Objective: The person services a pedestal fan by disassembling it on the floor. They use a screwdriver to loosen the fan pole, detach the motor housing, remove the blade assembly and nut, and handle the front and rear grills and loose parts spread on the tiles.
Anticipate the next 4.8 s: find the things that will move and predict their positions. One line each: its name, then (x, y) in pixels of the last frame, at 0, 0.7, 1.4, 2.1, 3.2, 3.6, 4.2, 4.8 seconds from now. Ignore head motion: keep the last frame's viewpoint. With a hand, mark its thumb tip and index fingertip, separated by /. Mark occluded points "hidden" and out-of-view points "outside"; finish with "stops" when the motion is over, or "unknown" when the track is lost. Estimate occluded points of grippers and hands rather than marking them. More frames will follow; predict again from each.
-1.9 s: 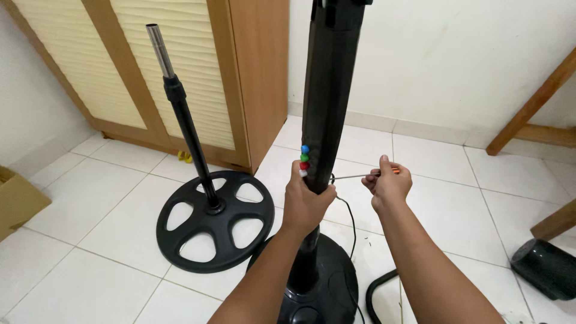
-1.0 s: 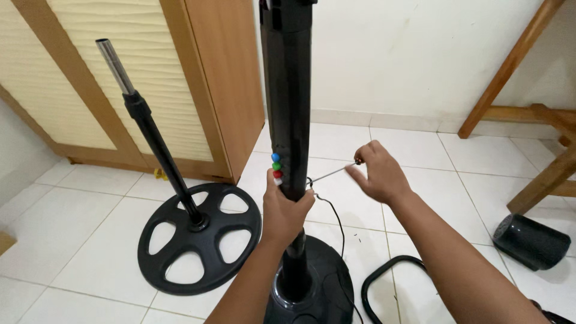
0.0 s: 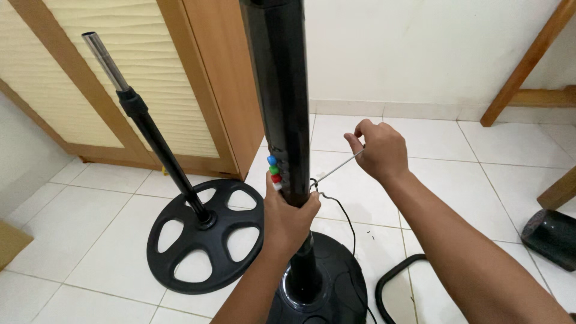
black pedestal fan with colored buttons: (291, 156) (295, 160) (305, 154) (261, 251) (261, 251) (261, 251) (261, 251) (220, 115)
long-shaft screwdriver: (355, 157) (353, 163) (347, 181) (384, 296) hidden hidden hidden hidden
short orange and black screwdriver: hidden hidden hidden hidden outside outside outside (560, 189)
left hand: (316, 192)/(294, 176) (316, 195)/(293, 178) (319, 193)/(296, 178) (330, 300)/(319, 281) (437, 312)/(433, 308) (425, 285)/(420, 287) (425, 279)/(415, 276) (317, 199)/(283, 199)
right hand: (346, 136)/(360, 138) (342, 141)/(359, 153) (342, 175)/(356, 182) (386, 308)/(383, 300) outside outside outside outside/(563, 192)

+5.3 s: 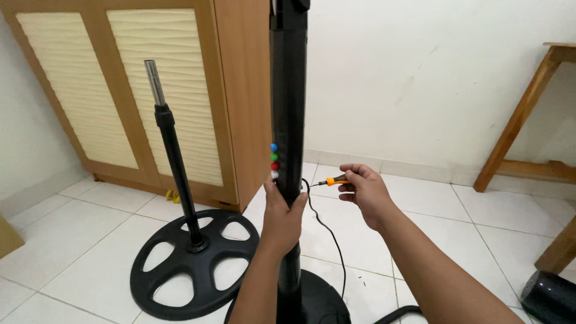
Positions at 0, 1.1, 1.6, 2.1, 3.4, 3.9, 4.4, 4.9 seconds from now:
black pedestal fan with colored buttons: (288, 148) (281, 155) (277, 159) (281, 158) (294, 160) (304, 159) (304, 159) (311, 150)
short orange and black screwdriver: (335, 181) (323, 185) (323, 182) (325, 183) (317, 188) (319, 190) (319, 189) (341, 184)
left hand: (304, 193)/(272, 169) (303, 199)/(270, 175) (303, 201)/(268, 176) (303, 201)/(274, 176) (304, 205)/(275, 182) (305, 201)/(274, 177) (304, 202)/(275, 177) (304, 208)/(276, 183)
right hand: (347, 170)/(339, 168) (324, 176)/(324, 182) (318, 178)/(324, 185) (322, 189)/(332, 180) (306, 178)/(325, 186) (314, 165)/(330, 190) (310, 165)/(319, 188) (338, 162)/(334, 192)

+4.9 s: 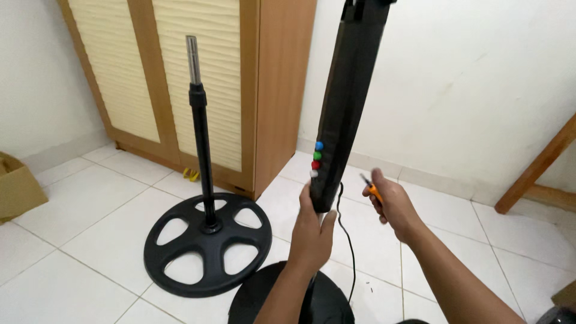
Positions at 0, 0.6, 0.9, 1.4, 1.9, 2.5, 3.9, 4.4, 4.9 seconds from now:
black pedestal fan with colored buttons: (335, 146) (337, 143) (333, 145) (335, 151) (332, 154) (337, 156) (337, 162) stops
short orange and black screwdriver: (373, 191) (365, 115) (361, 116) (370, 110) (367, 138) hidden (362, 150) (363, 155) (363, 158)
left hand: (333, 211)/(307, 181) (331, 221)/(326, 231) (331, 223)/(324, 233) (331, 225)/(325, 231) (326, 232)/(318, 238) (327, 234)/(322, 238) (328, 241)/(318, 241) stops
right hand: (375, 167)/(364, 197) (318, 123)/(341, 112) (318, 130)/(337, 116) (336, 134)/(335, 115) (326, 131)/(343, 130) (326, 146)/(326, 135) (328, 145)/(338, 138) (322, 147)/(337, 145) (324, 152)/(339, 155)

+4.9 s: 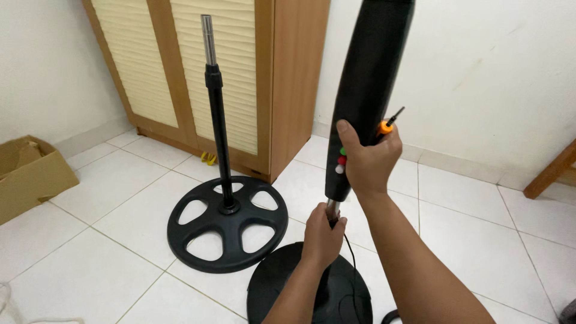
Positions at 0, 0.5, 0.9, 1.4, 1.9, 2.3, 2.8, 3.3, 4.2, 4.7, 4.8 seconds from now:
black pedestal fan with colored buttons: (353, 138) (348, 138) (351, 140) (354, 138) (353, 134) (343, 137) (352, 137) (361, 137) stops
short orange and black screwdriver: (385, 128) (381, 126) (382, 128) (381, 141) (374, 314) outside stops
left hand: (345, 217)/(336, 219) (345, 217)/(337, 218) (346, 218)/(337, 217) (348, 218)/(338, 217) (347, 217)/(340, 218) (343, 215)/(332, 217) (345, 222)/(340, 224) (347, 224)/(338, 227) (351, 219)/(343, 229) (352, 220)/(341, 225) (352, 218)/(343, 223)
right hand: (343, 127)/(359, 130) (339, 125)/(352, 128) (344, 126)/(357, 129) (359, 135)/(368, 143) (368, 313)/(379, 303) (308, 244)/(324, 233) (309, 240)/(323, 232) (334, 255)/(331, 229) (326, 175)/(333, 173) (324, 172)/(335, 179) (323, 174)/(336, 180)

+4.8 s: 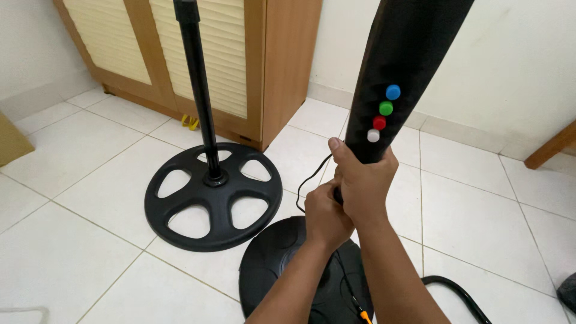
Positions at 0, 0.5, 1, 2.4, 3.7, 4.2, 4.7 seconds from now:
black pedestal fan with colored buttons: (388, 93) (393, 89) (390, 90) (369, 106) (383, 91) (407, 30) outside
left hand: (363, 195)/(352, 201) (363, 201)/(354, 205) (361, 194)/(350, 201) (360, 192)/(352, 193) outside outside outside
right hand: (334, 141)/(349, 150) (336, 142)/(347, 137) (336, 136)/(349, 121) (328, 150)/(344, 145) outside outside outside

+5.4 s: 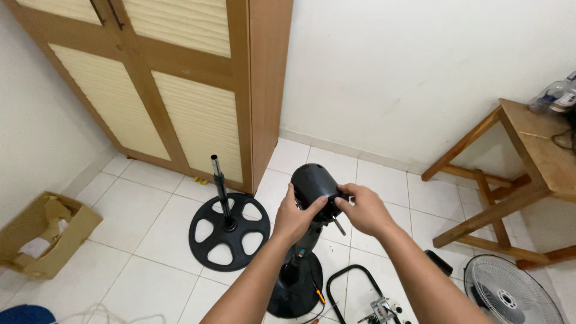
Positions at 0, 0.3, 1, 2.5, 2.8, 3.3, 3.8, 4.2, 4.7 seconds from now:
black pedestal fan with colored buttons: (305, 246) (307, 245) (310, 244) (311, 246) (326, 254) hidden hidden hidden hidden
left hand: (325, 200)/(289, 184) (325, 195)/(311, 181) (298, 200)/(290, 186) (309, 211)/(321, 188) (360, 219)/(362, 196) outside outside outside outside
right hand: (336, 198)/(339, 187) (340, 212)/(341, 195) (343, 237)/(345, 223) (371, 265)/(370, 280) outside outside outside outside outside

